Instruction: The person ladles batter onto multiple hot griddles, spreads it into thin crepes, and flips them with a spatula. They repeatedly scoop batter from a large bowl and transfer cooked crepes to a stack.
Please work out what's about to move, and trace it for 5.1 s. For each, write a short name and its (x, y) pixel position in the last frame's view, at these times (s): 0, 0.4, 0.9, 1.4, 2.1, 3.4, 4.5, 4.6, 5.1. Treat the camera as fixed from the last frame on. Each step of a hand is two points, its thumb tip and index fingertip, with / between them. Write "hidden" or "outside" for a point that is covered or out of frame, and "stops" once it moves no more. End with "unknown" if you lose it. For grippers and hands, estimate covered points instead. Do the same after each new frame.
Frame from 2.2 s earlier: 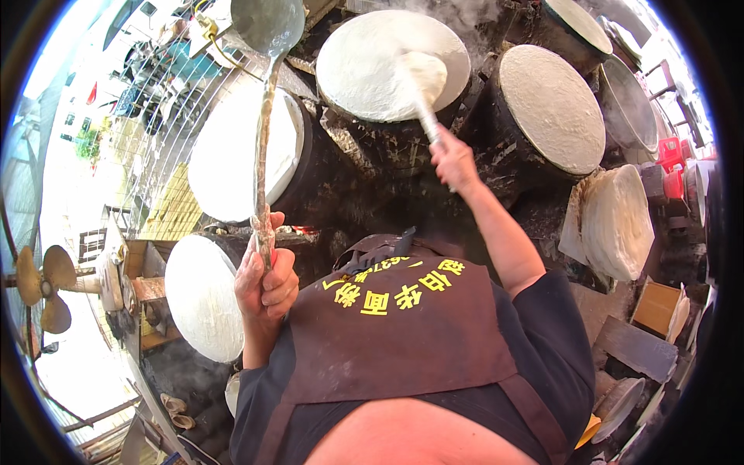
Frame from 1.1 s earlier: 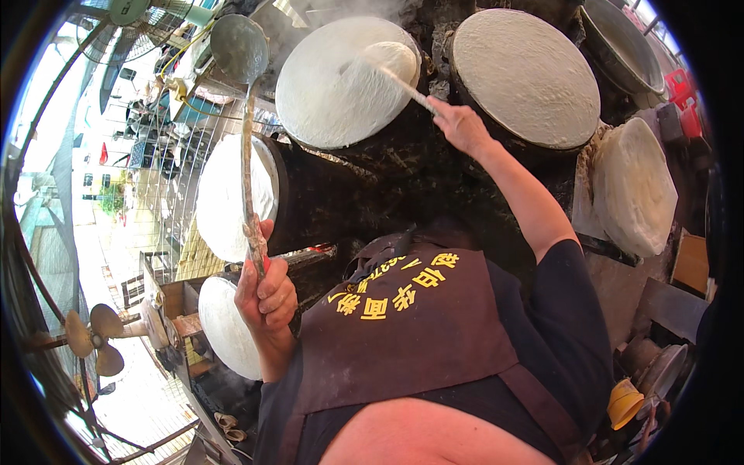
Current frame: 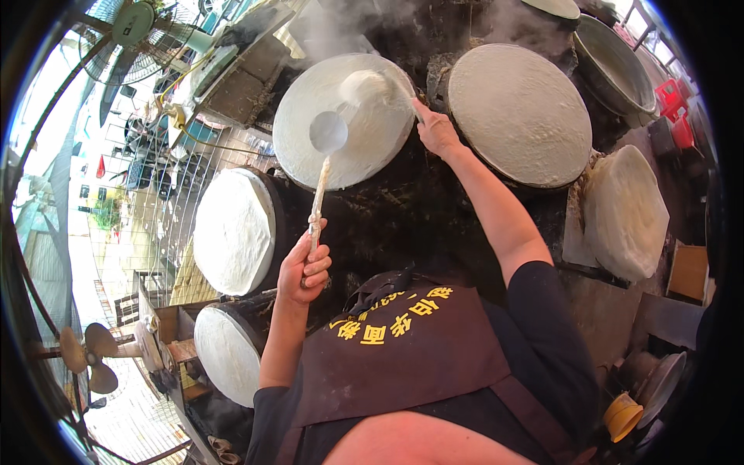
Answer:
long-handled metal ladle: (323, 180) (302, 149) (321, 168) (261, 205) (280, 359) (259, 373) (293, 343) (299, 330) (321, 308)
long flat spatula: (406, 95) (416, 109) (384, 135) (361, 193) (311, 289) (314, 425) (311, 397) (313, 393) (324, 386)
thin round crepe: (234, 230) (234, 230) (234, 230) (234, 230) (234, 230) (194, 241) (554, 171) (591, 148) (620, 200)
left hand: (306, 235)/(322, 221) (308, 188)/(312, 181) (299, 204)/(315, 197) (260, 277)/(274, 246) (293, 397)/(295, 385) (299, 425)/(296, 408) (288, 401)/(305, 413) (286, 398)/(305, 414) (299, 394)/(326, 413)
right hand: (415, 128)/(407, 104) (435, 171)/(435, 141) (414, 181)/(402, 149) (437, 238)/(413, 208) (401, 316)/(372, 307) (174, 221)/(165, 226) (630, 130)/(627, 99) (678, 141)/(678, 118) (650, 246)/(652, 242)

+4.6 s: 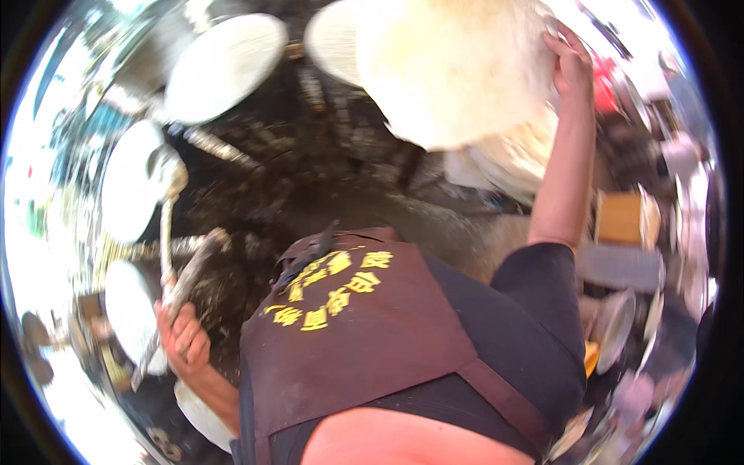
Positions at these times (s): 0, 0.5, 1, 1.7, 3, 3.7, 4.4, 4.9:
long-handled metal ladle: (166, 221) (180, 183) (169, 208) (116, 171) (75, 268) (74, 320) (70, 294) (78, 290)
long flat spatula: (180, 296) (179, 268) (175, 275) (148, 115) (155, 146) (146, 159) (128, 180) (135, 183)
thin round crepe: (456, 64) (519, 142) (519, 126) stops
left hand: (157, 305)/(171, 319) (156, 277)/(178, 298) (165, 269)/(173, 249) (124, 194)/(128, 191) (107, 320)/(105, 300) (128, 379)/(122, 352) (115, 350)/(113, 324) (115, 337)/(119, 312)
right hand: (545, 35)/(548, 21) (558, 181)/(560, 178) (453, 115)/(456, 103) (183, 148)/(185, 127) (173, 159)/(166, 149) (163, 155)/(152, 150) (158, 171)/(145, 172) (162, 152)/(147, 163)

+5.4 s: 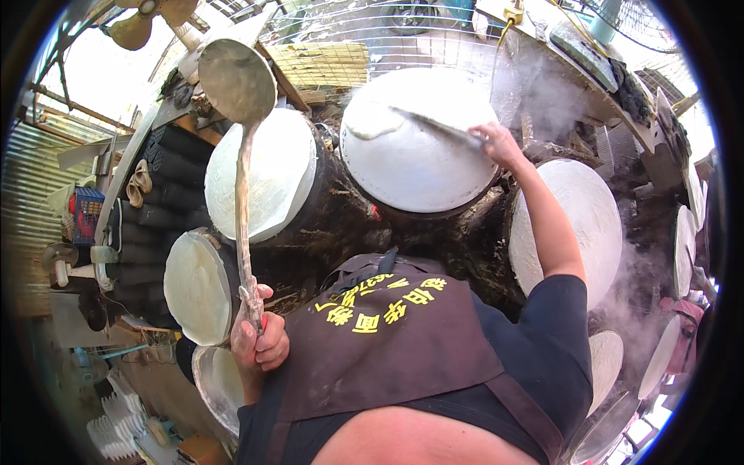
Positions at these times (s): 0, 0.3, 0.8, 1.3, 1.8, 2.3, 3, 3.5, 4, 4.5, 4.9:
long-handled metal ladle: (242, 180) (248, 186) (260, 204) (260, 211) (263, 203) (237, 214) (267, 212) (299, 202) (349, 179) (362, 179) (341, 191)
long flat spatula: (442, 127) (435, 141) (429, 129) (416, 132) (474, 138) (391, 201) (427, 223) (463, 203) (494, 160) (462, 176) (444, 176)
left hand: (237, 326)/(266, 289) (242, 329)/(273, 290) (257, 329)/(291, 291) (255, 340)/(285, 300) (239, 316)/(270, 283) (207, 313)/(233, 282) (219, 310)/(249, 280) (243, 303)/(273, 269) (273, 286)/(306, 254) (281, 287)/(316, 258) (271, 292)/(304, 263)
right hand: (486, 141)/(469, 130) (483, 152)/(463, 145) (498, 140)/(482, 129) (480, 139)/(466, 132) (502, 229)/(502, 200) (397, 253)/(402, 230) (433, 265)/(441, 245) (468, 242)/(474, 222) (491, 183)/(492, 166) (456, 192)/(458, 177) (443, 193)/(445, 170)

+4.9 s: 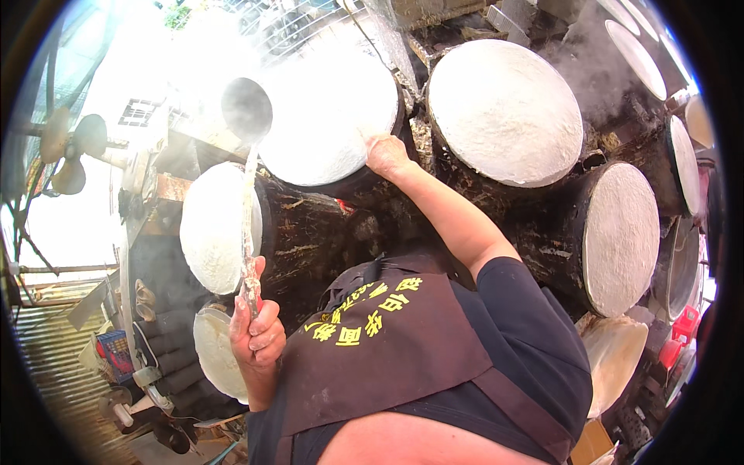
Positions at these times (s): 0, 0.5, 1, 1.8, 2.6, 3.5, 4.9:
long-handled metal ladle: (249, 186) (262, 214) (266, 189) (303, 166) (261, 337) (277, 453) (272, 462)
long flat spatula: (360, 131) (357, 126) (373, 125) (331, 177) (281, 214) outside outside
thin round crepe: (221, 352) (221, 352) (221, 352) (221, 352) (221, 352) (228, 354) (208, 207)
left hand: (235, 297)/(257, 262) (245, 309)/(271, 281) (265, 230)/(275, 215) (332, 169)/(336, 176) (275, 377)/(274, 357) outside/(300, 461) outside
right hand: (368, 146)/(359, 127) (378, 135)/(357, 119) (409, 147)/(392, 126) (367, 218)/(354, 192) (345, 252)/(321, 227) (270, 368)/(250, 377) (208, 233)/(207, 233)

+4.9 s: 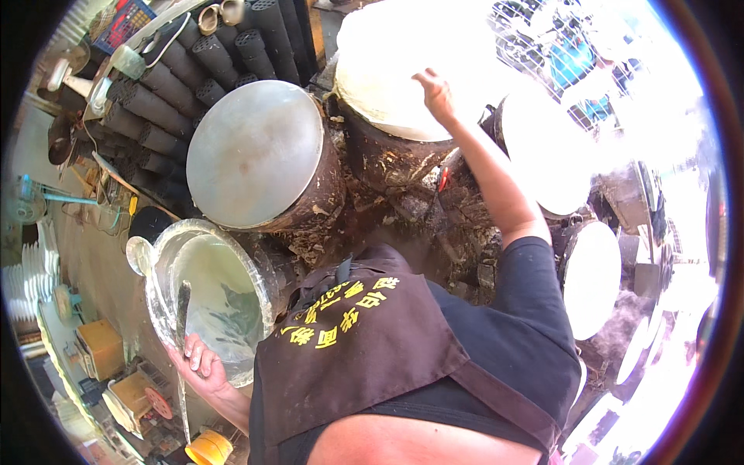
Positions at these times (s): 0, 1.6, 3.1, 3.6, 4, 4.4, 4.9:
long-handled metal ladle: (160, 296) (150, 288) (427, 445) (359, 406) (273, 317) (168, 289) (170, 322)
long flat spatula: (181, 355) (194, 364) (308, 452) (258, 427) (191, 357) (363, 153) (357, 120)
thin round crepe: (416, 64) (449, 26) outside outside outside hidden hidden
thin round crepe: (395, 102) (446, 35) outside hidden hidden hidden hidden
left hand: (164, 344)/(184, 349) (180, 355)/(176, 338) (310, 448)/(321, 456) (259, 418)/(283, 426) (222, 352)/(250, 330) (170, 341)/(173, 322) (190, 365)/(191, 347)
right hand: (419, 78)/(412, 76) (527, 17)/(521, 0) outside outside (272, 392)/(248, 378) (365, 203)/(373, 181) (375, 161)/(376, 141)

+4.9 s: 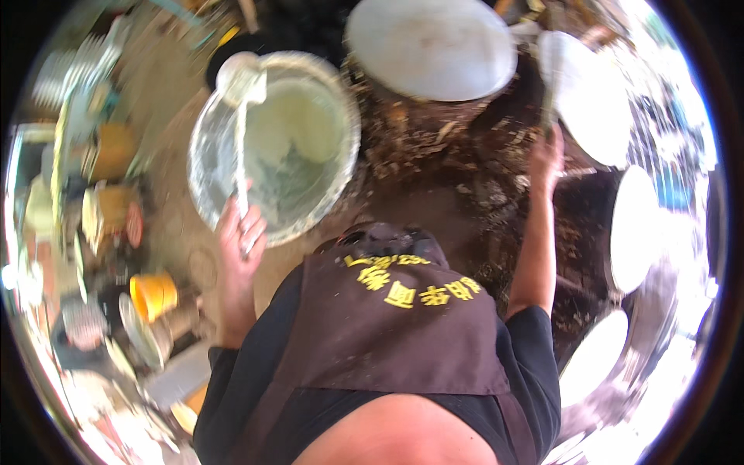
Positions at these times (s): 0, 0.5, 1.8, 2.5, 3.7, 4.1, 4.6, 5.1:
long-handled metal ladle: (241, 139) (283, 179) (287, 150) (298, 131) (241, 183) (228, 173) (228, 165) (219, 162)
long flat spatula: (551, 93) (359, 180) (333, 167) (316, 148) (336, 172) (316, 135) (294, 169) (308, 159)
left hand: (231, 202)/(247, 183) (285, 213)/(286, 206) (296, 173)/(292, 163) (304, 147)/(301, 143) (233, 215)/(237, 208) (231, 214)/(231, 197) (229, 204)/(230, 193) (216, 204)/(218, 191)
right hand: (541, 134)/(553, 120) (387, 228)/(380, 208) (335, 197)/(344, 175) (326, 184)/(329, 162) (404, 223)/(388, 195) (366, 206)/(361, 173) (324, 204)/(321, 184) (345, 204)/(341, 183)

